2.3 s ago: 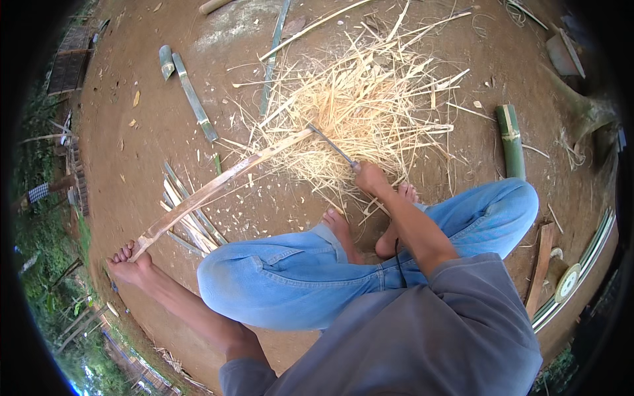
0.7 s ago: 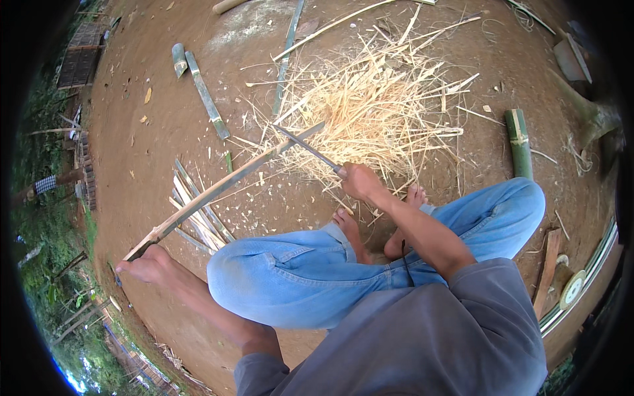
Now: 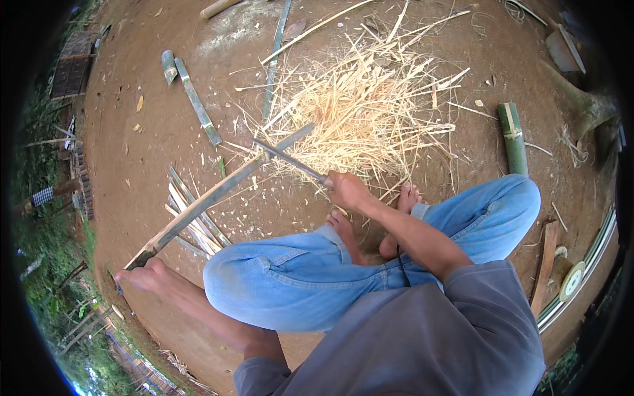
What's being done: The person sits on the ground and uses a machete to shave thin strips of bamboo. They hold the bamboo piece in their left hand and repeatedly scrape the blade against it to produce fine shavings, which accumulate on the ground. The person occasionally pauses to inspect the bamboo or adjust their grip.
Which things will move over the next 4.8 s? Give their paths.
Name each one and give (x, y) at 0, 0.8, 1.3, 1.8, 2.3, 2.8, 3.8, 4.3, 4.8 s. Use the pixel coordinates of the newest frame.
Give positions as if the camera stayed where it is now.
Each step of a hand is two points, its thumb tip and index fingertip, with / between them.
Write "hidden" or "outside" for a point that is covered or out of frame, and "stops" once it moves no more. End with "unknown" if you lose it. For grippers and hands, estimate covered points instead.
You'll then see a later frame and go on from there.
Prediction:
flat split bamboo slat: (218, 191) (215, 197) (209, 193) (155, 291) (191, 225) (123, 387) (78, 333) outside (111, 346)
machete with reddish handle: (301, 166) (334, 145) (312, 155) (330, 148) (309, 173) (264, 230) (337, 197) (213, 336) (177, 289)
left hand: (112, 279)/(127, 260) (115, 292)/(125, 277) (114, 274)/(125, 268) unknown
right hand: (334, 186)/(336, 181) (352, 167)/(355, 167) (344, 172)/(347, 169) (315, 206)/(323, 165) (202, 281)/(229, 268) (252, 253)/(264, 255) (343, 233)/(366, 237) (271, 377)/(274, 360) (238, 327)/(247, 320)

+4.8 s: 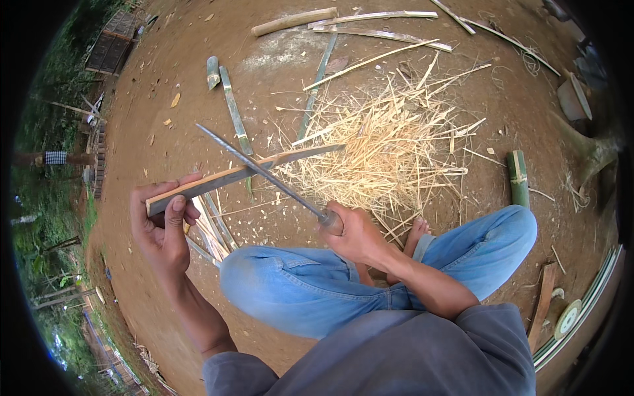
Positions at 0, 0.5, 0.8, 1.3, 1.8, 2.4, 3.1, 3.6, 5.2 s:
flat split bamboo slat: (253, 169) (265, 121) (271, 109) (245, 151) (251, 227) (280, 186) (276, 193) (369, 132) (286, 129)
machete with reddish handle: (282, 187) (334, 141) (357, 132) (357, 152) (270, 228) (295, 210) (296, 200) (330, 208) (324, 143)
left hand: (177, 194)/(173, 186) (188, 141)/(182, 137) (202, 122)/(198, 119) (162, 174)/(161, 176) (164, 258)/(176, 258) (201, 223)/(210, 225) (209, 228)/(217, 230) (214, 218)/(210, 213) (216, 140)/(224, 147)
right hand: (325, 224)/(331, 221) (347, 165)/(349, 166) (361, 146)/(364, 150) (366, 172)/(371, 181) (309, 262)/(318, 254) (333, 237)/(333, 226) (331, 228)/(332, 217) (406, 229)/(400, 210) (349, 158)/(351, 159)

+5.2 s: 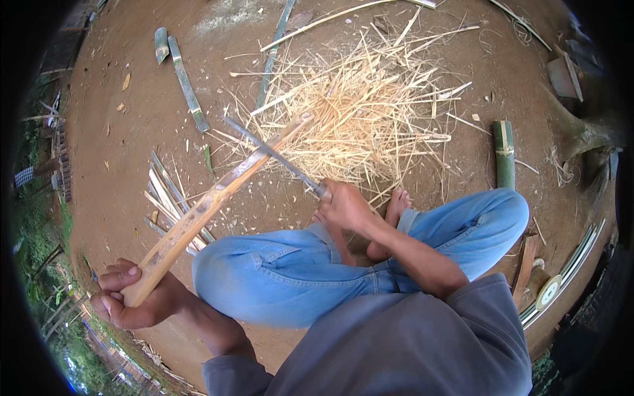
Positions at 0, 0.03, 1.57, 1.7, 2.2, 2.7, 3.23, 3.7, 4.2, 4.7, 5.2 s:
machete with reddish handle: (287, 164) (274, 178) (332, 216) (345, 300) (299, 357) (289, 367) (274, 375) outside outside (492, 281) hidden
right hand: (328, 189)/(330, 188) (324, 192)/(327, 190) (356, 265)/(367, 257) (365, 333)/(376, 318) (315, 376)/(328, 365) (302, 388)/(316, 375) (279, 386)/(290, 384) outside outside (488, 343)/(481, 312) unknown

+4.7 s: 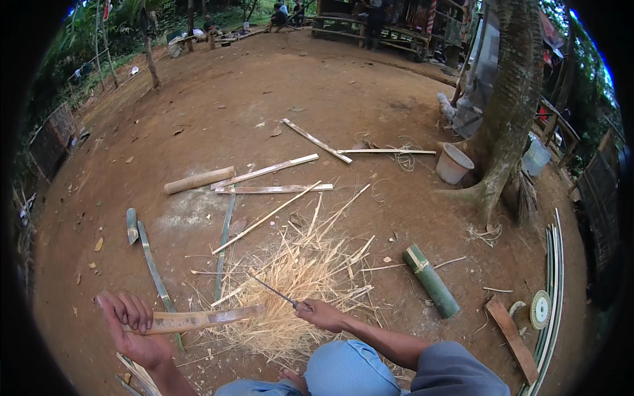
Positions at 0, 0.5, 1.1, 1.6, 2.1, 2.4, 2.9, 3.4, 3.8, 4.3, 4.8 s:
flat split bamboo slat: (198, 320) (186, 326) (144, 344) (216, 342) (120, 349) (99, 298) (160, 286) (167, 283) (168, 288) stops
machete with reddish handle: (278, 294) (260, 265) (215, 306) (244, 303) (157, 298) (136, 262) (170, 299) (176, 302) (177, 303) (190, 299) (196, 290)
left hand: (94, 299)/(115, 320) (87, 296)/(109, 322) (58, 333)/(80, 353) (133, 355)/(158, 369) (57, 331)/(73, 349) (56, 289)/(66, 303) (115, 289)/(126, 299) (122, 290)/(133, 299) (124, 297)/(137, 306) (122, 308)/(135, 315) (125, 304)/(136, 313)
right hand: (295, 313)/(300, 314) (284, 314)/(287, 298) (247, 344)/(253, 339) (276, 338)/(283, 334) (190, 335)/(202, 329) (152, 293)/(163, 294) (189, 314)/(190, 307) (201, 311)/(201, 306) (202, 314)/(201, 307) (204, 316)/(206, 312) (213, 307)/(213, 306)

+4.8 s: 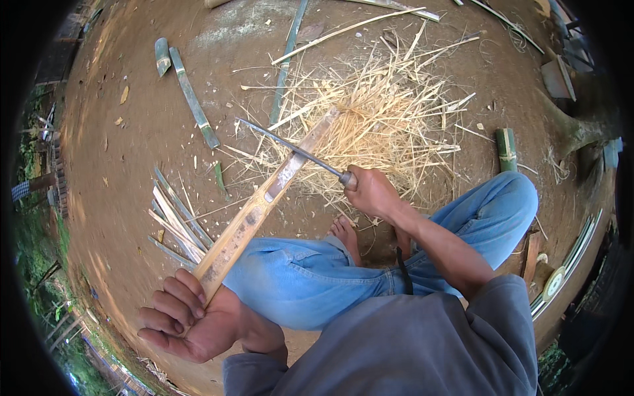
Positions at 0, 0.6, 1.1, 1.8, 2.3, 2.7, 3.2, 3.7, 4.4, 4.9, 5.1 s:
flat split bamboo slat: (258, 206) (260, 163) (269, 117) (294, 101) (304, 111) (322, 101) (317, 79) hidden hidden hidden hidden
machete with reddish handle: (305, 154) (326, 125) (335, 96) (370, 85) (366, 98) (383, 87) (414, 82) (455, 220) hidden hidden hidden
left hand: (140, 333)/(180, 334) (130, 264)/(167, 273) (144, 172)/(176, 190) (129, 143)/(169, 172) (110, 189)/(170, 216) (112, 155)/(172, 189) unknown
right hand: (347, 197)/(345, 191) (353, 142)/(355, 142) (357, 110)/(361, 112) (385, 101)/(388, 104) (397, 114)/(399, 116) (403, 105)/(404, 109) (430, 106)/(429, 113) (456, 272)/(456, 270) unknown

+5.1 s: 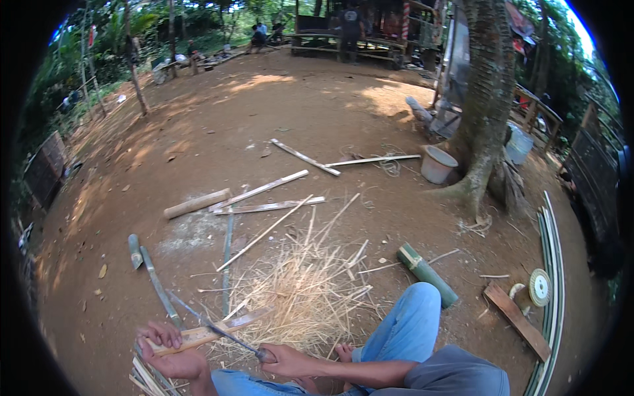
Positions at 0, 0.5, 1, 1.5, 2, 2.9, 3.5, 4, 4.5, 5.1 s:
flat split bamboo slat: (211, 333) (183, 331) (189, 324) (276, 288) (189, 310) (216, 292) (218, 286) (219, 278) (216, 270) (215, 266)
machete with reddish handle: (228, 336) (204, 339) (209, 286) (248, 282) (204, 278) (231, 301) (238, 295) (254, 278) (254, 269) (258, 270)
left hand: (135, 336)/(153, 343) (124, 340)/(136, 345) (125, 330)/(138, 335) (174, 317)/(187, 320) (130, 320)/(145, 325) (174, 297)/(185, 304) (175, 288)/(184, 295) (177, 277)/(186, 284) (176, 264)/(184, 271) (177, 255)/(183, 260)
right hand: (259, 364)/(260, 356) (239, 365)/(242, 358) (244, 326)/(251, 313) (279, 317)/(274, 303) (230, 303)/(239, 297) (255, 307)/(255, 305) (260, 297)/(261, 295) (266, 287)/(267, 287) (264, 279)/(264, 279) (267, 277)/(268, 276)

